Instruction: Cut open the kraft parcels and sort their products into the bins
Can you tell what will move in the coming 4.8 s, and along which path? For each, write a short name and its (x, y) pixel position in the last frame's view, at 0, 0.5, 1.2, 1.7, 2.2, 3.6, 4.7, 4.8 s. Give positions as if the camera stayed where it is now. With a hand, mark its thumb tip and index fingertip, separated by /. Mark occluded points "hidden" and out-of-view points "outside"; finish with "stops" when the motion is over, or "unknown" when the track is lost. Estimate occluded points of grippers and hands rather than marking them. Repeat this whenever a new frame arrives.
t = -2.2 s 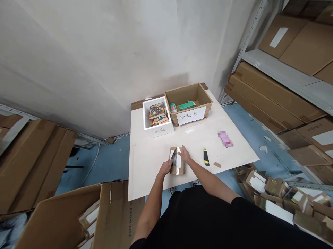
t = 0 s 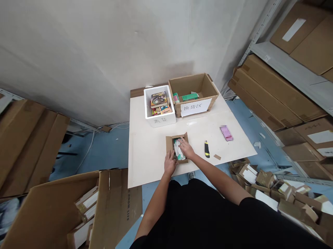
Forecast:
kraft parcel with white label: (178, 149) (174, 148) (166, 151) (166, 149) (164, 147) (141, 149) stops
small green product box: (177, 148) (177, 148) (177, 148) (175, 147) (173, 144) (174, 140) (177, 143) (176, 144)
left hand: (178, 163)/(178, 162) (174, 161)/(174, 161) (166, 162)/(166, 161) (168, 160)/(168, 161) (167, 160)/(167, 160) (145, 160)/(145, 161) (173, 145)/(177, 138) (173, 145)/(177, 138)
right hand: (181, 149)/(177, 147) (175, 157)/(173, 144) (171, 154)/(168, 144) (172, 150)/(170, 144) (170, 145)/(171, 137) (171, 140)/(173, 134) (175, 147)/(180, 139) (175, 148)/(179, 139)

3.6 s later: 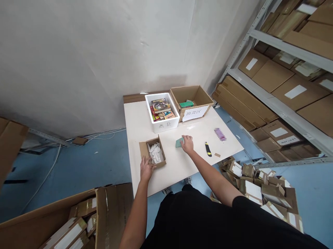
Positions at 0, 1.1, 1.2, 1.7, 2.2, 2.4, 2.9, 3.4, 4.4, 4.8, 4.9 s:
mint green bottle with silver lid: hidden hidden hidden hidden (180, 144) (180, 144) (182, 144) (190, 132) (194, 124) (201, 122) (202, 121)
left hand: (155, 166)/(155, 166) (183, 147)/(185, 140) (182, 146)/(184, 140) (177, 140)/(172, 137) (177, 143)/(179, 139) (178, 147)/(178, 140) (180, 152)/(178, 143) (184, 147)/(181, 138) (195, 117)/(180, 104) (208, 116)/(190, 100) (209, 116)/(191, 100)
right hand: (182, 141)/(182, 136) (186, 148)/(187, 141) (186, 149)/(186, 141) (185, 144)/(186, 145) (184, 144)/(182, 139) (182, 145)/(182, 143) (181, 147)/(181, 142) (190, 132)/(192, 126) (198, 131)/(195, 116) (204, 131)/(203, 114) (203, 130)/(206, 113)

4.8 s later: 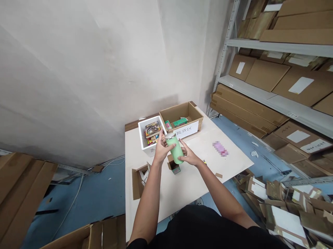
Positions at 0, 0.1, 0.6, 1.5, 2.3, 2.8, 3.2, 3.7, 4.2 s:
mint green bottle with silver lid: (175, 149) (175, 147) (179, 145) (176, 152) (169, 159) (175, 163) (173, 165) hidden hidden
left hand: (175, 143)/(161, 128) (177, 143)/(161, 128) (181, 141)/(163, 128) (178, 146)/(168, 135) (171, 157)/(166, 150) (176, 167)/(173, 159) (169, 163)/(169, 160) (171, 170)/(172, 164) (172, 171)/(172, 164)
right hand: (175, 159)/(180, 138) (176, 158)/(183, 136) (179, 160)/(185, 136) (178, 164)/(183, 141) (179, 162)/(181, 165) (178, 163)/(180, 165) (177, 165)/(178, 162) (177, 170)/(177, 164) (179, 170)/(177, 164)

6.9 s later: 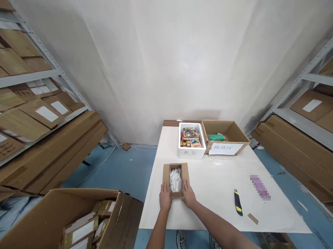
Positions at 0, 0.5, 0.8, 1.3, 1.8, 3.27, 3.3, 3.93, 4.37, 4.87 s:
kraft parcel with white label: (176, 180) (215, 180) (301, 225) hidden hidden hidden hidden hidden hidden hidden
left hand: (171, 199)/(172, 192) (207, 195)/(209, 193) (280, 233)/(281, 233) unknown
right hand: (183, 196)/(179, 191) (224, 201)/(220, 200) outside unknown

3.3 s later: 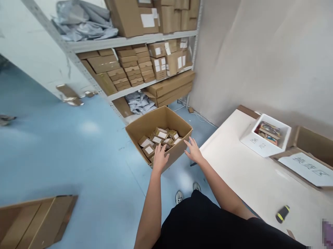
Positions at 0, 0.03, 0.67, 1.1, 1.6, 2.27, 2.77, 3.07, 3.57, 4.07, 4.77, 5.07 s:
kraft parcel with yellowish tape: hidden hidden (165, 153) (165, 153) (163, 152) (164, 155) (164, 150) (159, 139) (172, 122) (244, 149) (254, 166) (254, 164)
left hand: (168, 154)/(166, 145) (166, 154)/(164, 145) (161, 136)/(159, 130) (159, 148)/(157, 144) unknown
right hand: (186, 151)/(184, 141) (184, 150)/(182, 140) (173, 129)/(171, 122) (166, 135)/(163, 130) (167, 150)/(166, 147) (168, 156)/(166, 153) (167, 150)/(165, 150) (163, 140)/(162, 140) (177, 125)/(175, 123) (248, 158)/(246, 153) (250, 183)/(255, 176) (256, 181)/(263, 174)

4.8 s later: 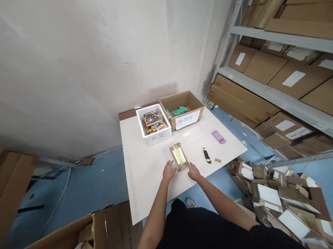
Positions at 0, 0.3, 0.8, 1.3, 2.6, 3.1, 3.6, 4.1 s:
black and yellow utility knife: (207, 156) (207, 156) (206, 154) (200, 152) (194, 162) (190, 150) (196, 154) (193, 156)
left hand: (175, 168)/(173, 160) (177, 163)/(173, 150) (178, 162)/(172, 149) (183, 163)/(173, 151) (184, 162)/(177, 152) (184, 166)/(178, 162) (182, 167)/(181, 160) (183, 166)/(181, 160)
right hand: (191, 172)/(187, 161) (190, 167)/(187, 155) (209, 153)/(209, 147) (201, 153)/(200, 149) (198, 166)/(191, 160) (189, 154)/(191, 148) (198, 156)/(195, 152) (197, 160)/(193, 156)

